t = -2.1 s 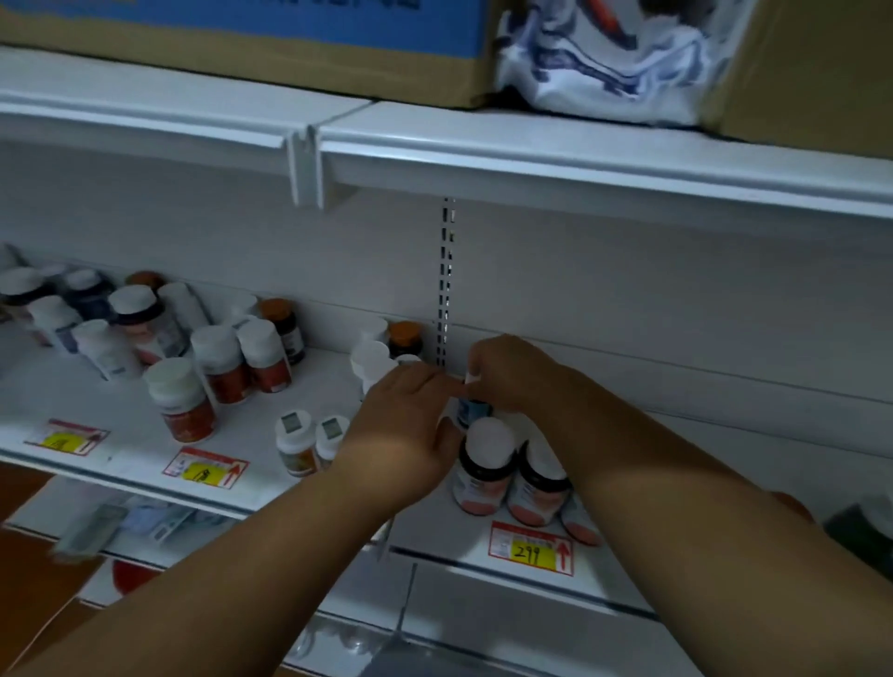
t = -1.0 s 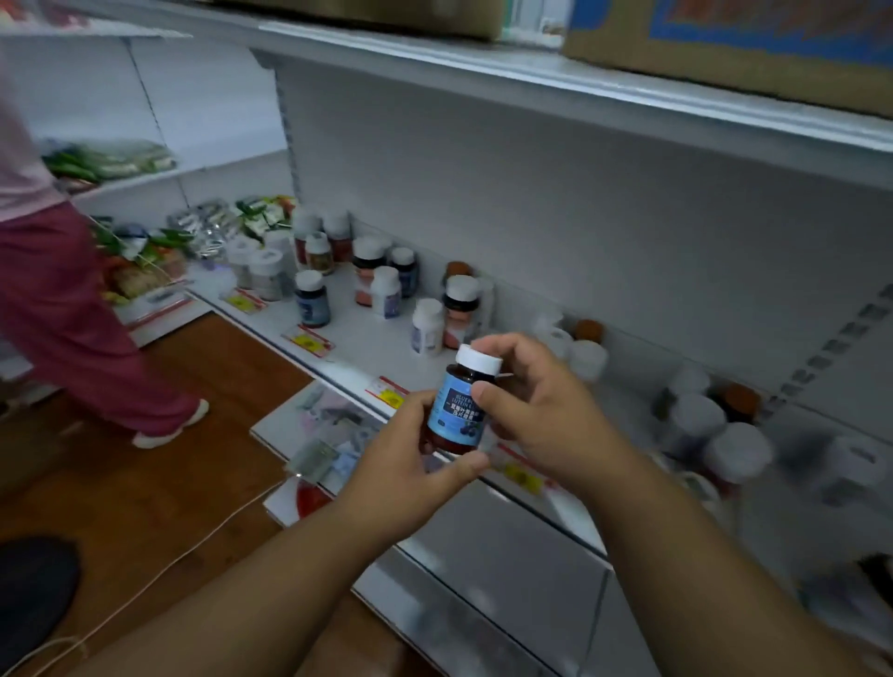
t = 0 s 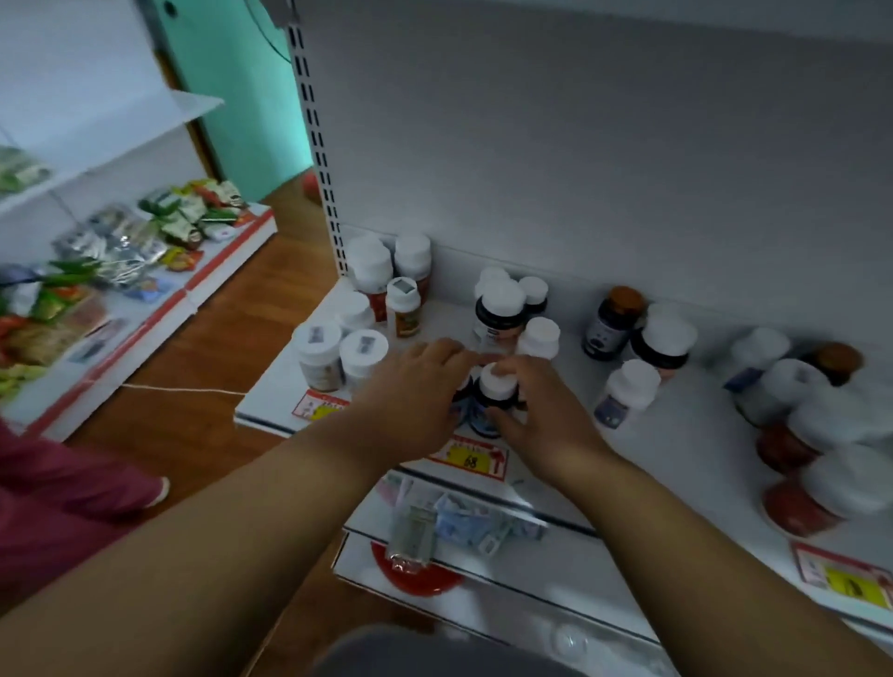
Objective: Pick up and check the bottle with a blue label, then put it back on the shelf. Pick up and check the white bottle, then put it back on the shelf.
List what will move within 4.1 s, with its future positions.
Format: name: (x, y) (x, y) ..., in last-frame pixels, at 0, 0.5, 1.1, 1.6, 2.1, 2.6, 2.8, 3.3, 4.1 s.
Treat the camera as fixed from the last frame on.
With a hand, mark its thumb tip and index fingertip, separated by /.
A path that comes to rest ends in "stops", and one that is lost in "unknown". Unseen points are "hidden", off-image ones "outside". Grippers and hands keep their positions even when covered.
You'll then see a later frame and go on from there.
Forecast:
left hand: (459, 411)/(476, 345) (448, 410)/(473, 347) (710, 505)/(729, 448) outside outside outside outside outside unknown
right hand: (487, 407)/(490, 368) (480, 418)/(482, 369) (803, 490)/(825, 439) outside outside outside outside outside unknown

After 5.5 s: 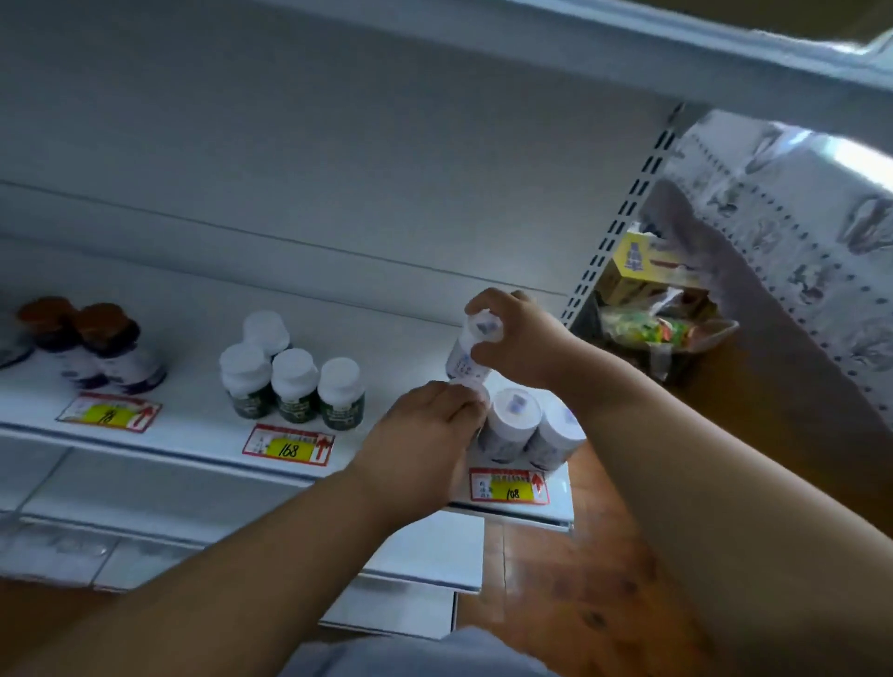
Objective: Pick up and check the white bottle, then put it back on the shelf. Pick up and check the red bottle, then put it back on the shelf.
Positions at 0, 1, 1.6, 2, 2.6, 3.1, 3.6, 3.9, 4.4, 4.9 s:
white bottle with printed label: (474, 349) (405, 381) hidden hidden hidden hidden hidden hidden hidden hidden
left hand: (460, 453)/(475, 413) (108, 437)/(147, 411) outside outside outside outside outside outside outside outside
right hand: (478, 349)/(467, 308) (185, 333)/(173, 295) outside outside outside outside outside outside outside outside

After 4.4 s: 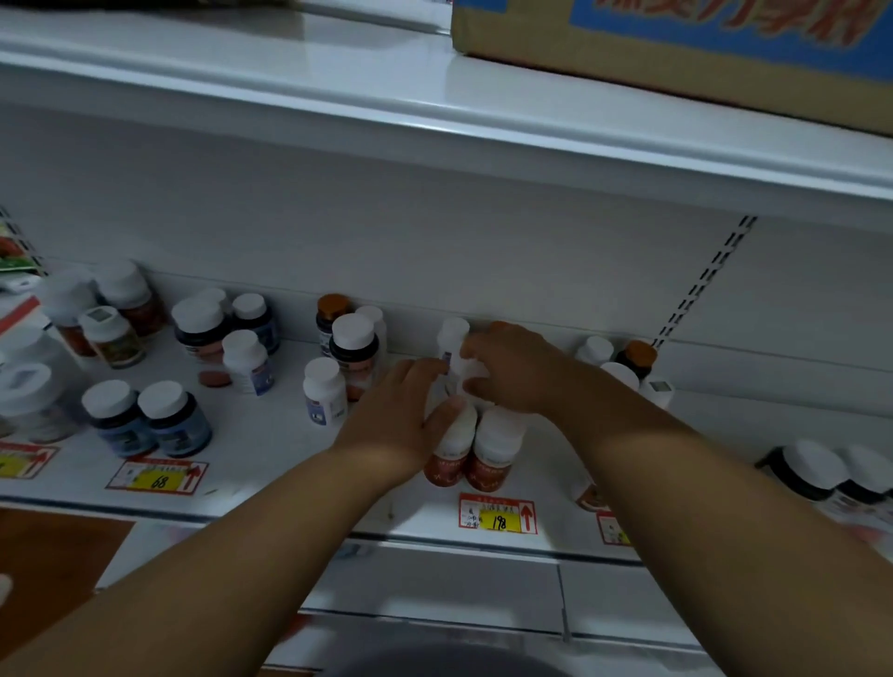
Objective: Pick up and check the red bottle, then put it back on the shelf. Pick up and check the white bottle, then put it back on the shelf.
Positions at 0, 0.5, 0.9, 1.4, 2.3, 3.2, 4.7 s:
red bottle with white cap: (467, 377) (487, 343) (574, 396) (535, 454) (543, 459) stops
red bottle with white cap: (507, 380) (507, 380) (507, 380) (507, 380) (488, 372) (441, 383) (474, 388)
red bottle with white cap: (449, 447) (449, 447) hidden hidden (454, 440) (451, 440) (422, 434)
left hand: (459, 395)/(446, 360) (474, 372)/(460, 332) (513, 462)/(513, 372) (508, 451)/(504, 389) (468, 447)/(460, 386) (480, 445)/(442, 363) (609, 417)/(584, 375)
right hand: (464, 383)/(463, 352) (532, 293)/(519, 280) (565, 379)/(576, 332) (525, 443)/(531, 404) (489, 367)/(491, 340) (481, 375)/(483, 385) (610, 382)/(622, 352)

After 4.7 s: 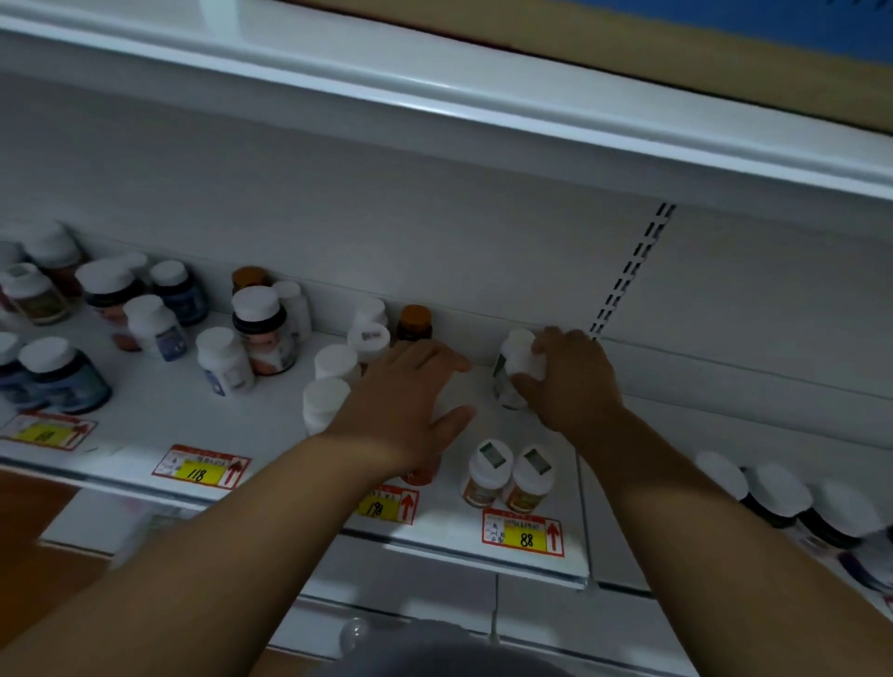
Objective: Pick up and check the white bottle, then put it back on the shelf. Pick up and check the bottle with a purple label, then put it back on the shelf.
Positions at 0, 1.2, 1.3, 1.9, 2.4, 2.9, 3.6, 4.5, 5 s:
white bottle with printed label: (518, 368) outside outside outside outside outside outside hidden hidden
left hand: (475, 407)/(466, 363) outside/(839, 664) outside outside outside outside outside outside (782, 595)/(721, 554)
right hand: (514, 375)/(535, 345) outside outside outside outside outside outside outside (737, 469)/(719, 447)

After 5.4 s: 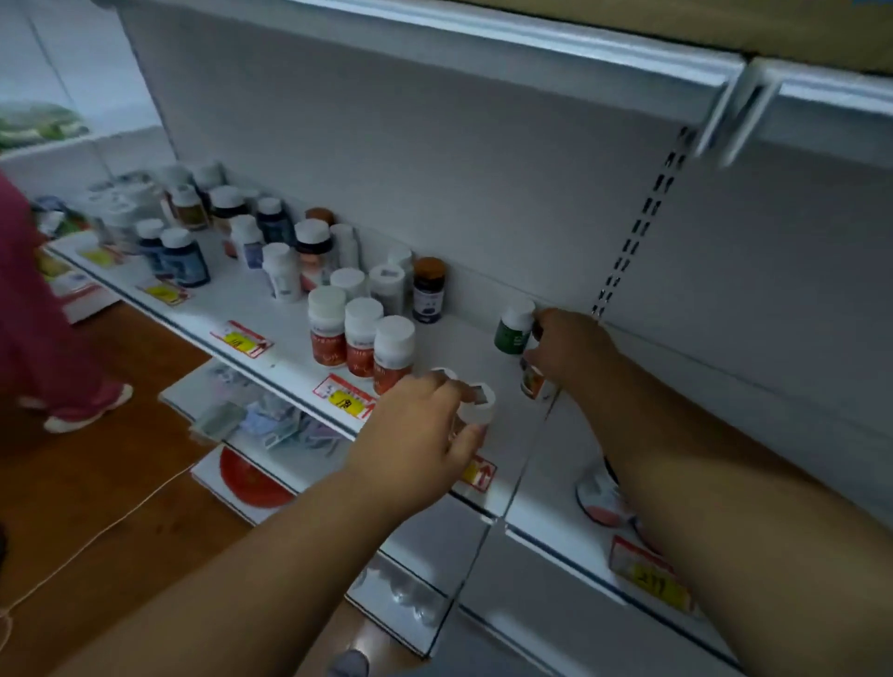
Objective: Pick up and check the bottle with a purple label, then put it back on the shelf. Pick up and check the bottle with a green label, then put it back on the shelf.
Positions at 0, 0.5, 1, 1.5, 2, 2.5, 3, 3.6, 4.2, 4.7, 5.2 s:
small bottle with orange label and barcode cap: (534, 374) (509, 430) stops
purple-label bottle with copper cap: (546, 339) (546, 339) (546, 339) (533, 325) (413, 308) (399, 335) outside outside outside hidden hidden
left hand: (477, 428)/(467, 396) (486, 425)/(505, 380) (482, 411)/(502, 359) (463, 353)/(477, 319) (405, 328)/(408, 315) (350, 331)/(380, 301) outside/(819, 655) outside outside outside (400, 382)/(394, 345)
right hand: (527, 357)/(535, 340) (508, 426)/(510, 392) (532, 363)/(542, 341) (539, 293)/(556, 297) (413, 254)/(420, 249) (395, 300)/(406, 273) outside outside outside outside (417, 334)/(424, 312)

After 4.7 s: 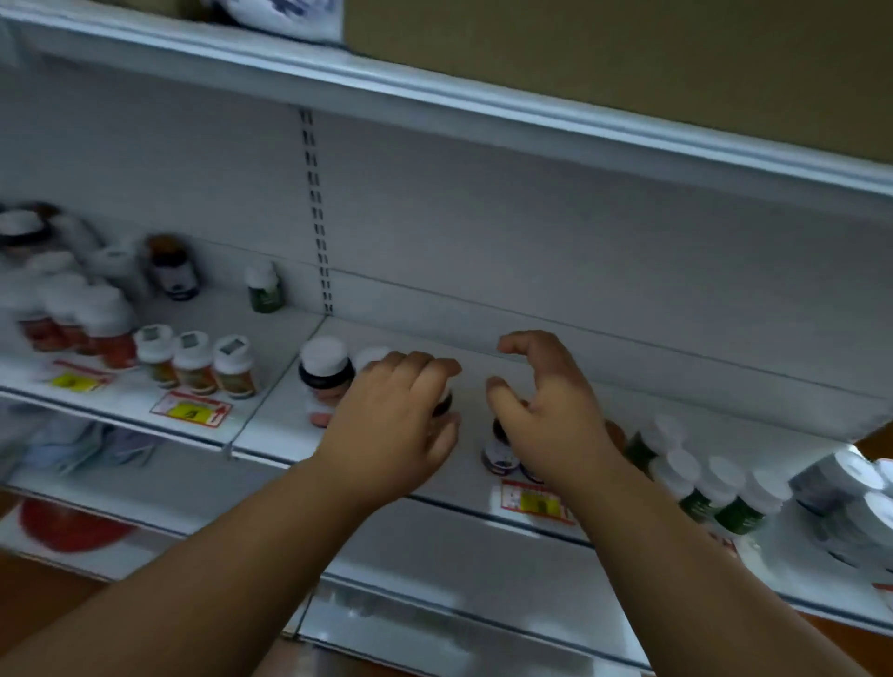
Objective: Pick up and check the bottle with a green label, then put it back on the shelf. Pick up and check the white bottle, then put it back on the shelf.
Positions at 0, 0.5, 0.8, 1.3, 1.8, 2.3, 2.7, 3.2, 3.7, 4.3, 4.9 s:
purple-label bottle with copper cap: (173, 267) (173, 267) (166, 265) (205, 273) (146, 315) (382, 430) (524, 357) (529, 367) (520, 389) (460, 376) hidden
left hand: (455, 420)/(452, 375) (26, 323)/(29, 295) (3, 293)/outside outside (35, 324)/(77, 275) (354, 477)/(371, 403) (467, 449)/(483, 426) (486, 454)/(517, 415) (488, 455)/(516, 418) (230, 363)/(248, 332) (119, 319)/(140, 302)
right hand: (495, 378)/(497, 345) (28, 274)/(32, 253) (89, 236)/(99, 225) (149, 242)/(164, 232) (54, 244)/(59, 248) (351, 378)/(368, 375) (527, 337)/(550, 295) (528, 360)/(519, 339) (511, 382)/(507, 371) (284, 311)/(285, 302) (241, 286)/(255, 277)

